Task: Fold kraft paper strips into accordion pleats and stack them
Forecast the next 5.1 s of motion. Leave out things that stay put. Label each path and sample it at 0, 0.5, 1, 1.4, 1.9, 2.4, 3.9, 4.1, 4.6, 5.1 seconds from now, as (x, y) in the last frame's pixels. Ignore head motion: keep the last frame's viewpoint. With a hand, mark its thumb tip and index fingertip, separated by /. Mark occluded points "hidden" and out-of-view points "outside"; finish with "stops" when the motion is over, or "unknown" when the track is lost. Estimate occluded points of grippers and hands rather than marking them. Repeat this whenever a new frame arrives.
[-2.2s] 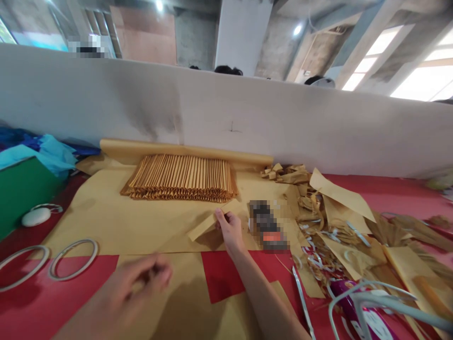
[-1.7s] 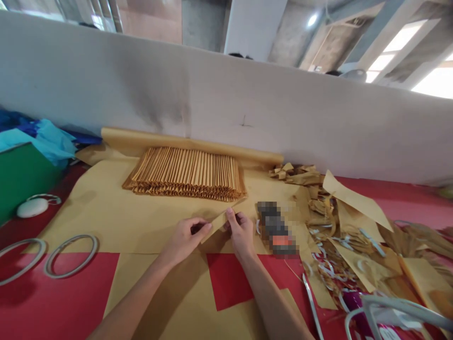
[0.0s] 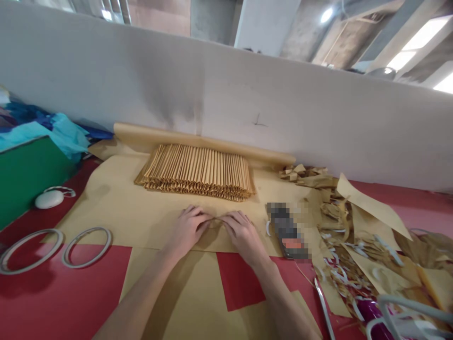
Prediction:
folded kraft paper strip: (216, 219) (216, 222) (215, 220) (217, 215) (218, 237) (209, 241) (209, 247) (208, 247) (208, 246) (211, 241)
left hand: (209, 221)/(215, 217) (208, 224)/(212, 226) (209, 223)/(214, 224) (208, 214)/(208, 215) (216, 214)/(217, 223) (223, 219)/(222, 232) (223, 221)/(226, 235) (223, 220)/(227, 236) (224, 222)/(228, 236) (224, 225)/(227, 237)
right hand: (225, 222)/(216, 219) (226, 224)/(220, 225) (223, 225)/(217, 222) (230, 218)/(226, 221) (223, 220)/(220, 214) (225, 217)/(227, 224) (227, 215)/(224, 224) (226, 215)/(224, 223) (227, 215)/(225, 222) (232, 212)/(231, 224)

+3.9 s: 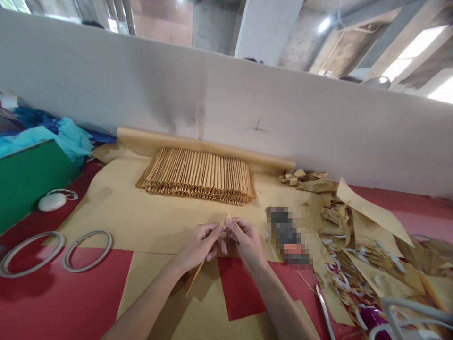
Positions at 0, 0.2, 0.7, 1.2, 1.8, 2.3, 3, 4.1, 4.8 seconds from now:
folded kraft paper strip: (210, 251) (209, 251) (209, 250) (212, 245) (213, 239) (216, 234) (217, 235) (220, 231) (225, 228)
left hand: (225, 225)/(227, 239) (224, 225)/(228, 241) (225, 226)/(229, 240) (225, 229)/(228, 241) (224, 232)/(225, 243) (221, 232)/(223, 244) (224, 231)/(227, 243) (224, 230)/(222, 244) (222, 236)/(223, 237)
right hand: (228, 219)/(225, 228) (227, 220)/(225, 227) (228, 219)/(226, 227) (233, 216)/(232, 228) (235, 215)/(235, 229) (236, 215)/(235, 229) (227, 221)/(230, 236) (233, 216)/(235, 228) (243, 212)/(243, 222)

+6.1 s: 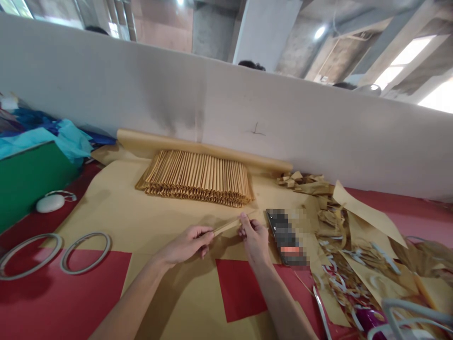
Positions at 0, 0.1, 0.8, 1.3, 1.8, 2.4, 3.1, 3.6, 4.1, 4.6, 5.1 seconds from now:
folded kraft paper strip: (224, 229) (224, 230) (226, 233) (226, 234) (226, 235) (220, 237) (223, 235) (228, 229) (228, 225) (229, 222) (231, 222)
left hand: (219, 234)/(216, 244) (219, 235)/(216, 246) (223, 236)/(219, 253) (224, 247)/(223, 256) (222, 251)/(229, 247) (225, 233)/(223, 247) (228, 237)/(226, 248) (226, 240)/(225, 246) (225, 235)/(224, 242) (224, 231)/(223, 241) (222, 232)/(219, 244)
right hand: (240, 215)/(244, 226) (241, 215)/(245, 226) (236, 216)/(232, 221) (236, 216)/(233, 221) (239, 215)/(234, 219) (229, 219)/(227, 230) (233, 216)/(233, 232) (239, 215)/(235, 223) (230, 218)/(228, 229) (222, 223)/(224, 236) (229, 219)/(232, 232)

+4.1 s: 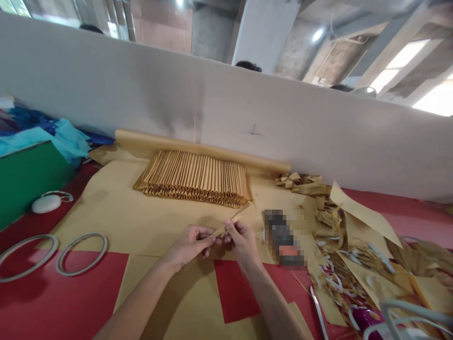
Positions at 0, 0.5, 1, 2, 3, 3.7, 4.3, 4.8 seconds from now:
left hand: (223, 236)/(223, 243) (222, 232)/(221, 242) (220, 233)/(217, 245) (217, 230)/(223, 226) (216, 231)/(221, 228) (219, 229)/(218, 241) (220, 232)/(219, 247) (224, 240)/(225, 252)
right hand: (228, 219)/(227, 230) (220, 224)/(223, 237) (228, 219)/(230, 233) (220, 224)/(220, 234) (219, 227)/(220, 235) (217, 227)/(218, 240) (222, 223)/(227, 236) (225, 222)/(224, 231)

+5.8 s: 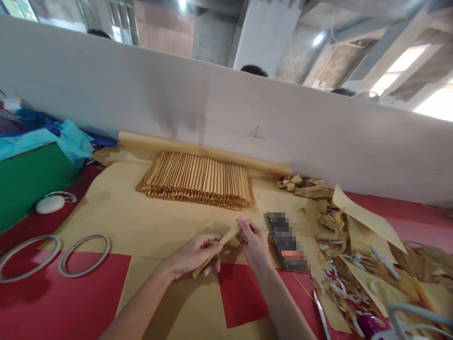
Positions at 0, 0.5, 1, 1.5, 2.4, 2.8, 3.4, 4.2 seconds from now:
folded kraft paper strip: (222, 243) (218, 246) (212, 247) (212, 248) (213, 250) (212, 250) (213, 252) (209, 253)
left hand: (227, 243)/(228, 250) (227, 241)/(226, 249) (226, 232)/(224, 245) (226, 231)/(225, 243) (228, 234)/(223, 248) (225, 231)/(225, 246) (223, 228)/(223, 241) (221, 229)/(226, 242)
right hand: (241, 218)/(240, 226) (237, 219)/(240, 231) (230, 223)/(226, 223) (229, 224)/(227, 224) (226, 226)/(229, 234) stops

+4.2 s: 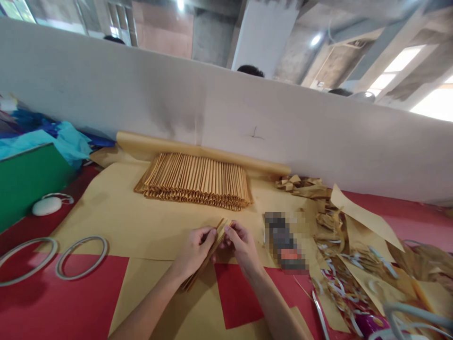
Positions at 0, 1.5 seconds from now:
folded kraft paper strip: (207, 254) (217, 242)

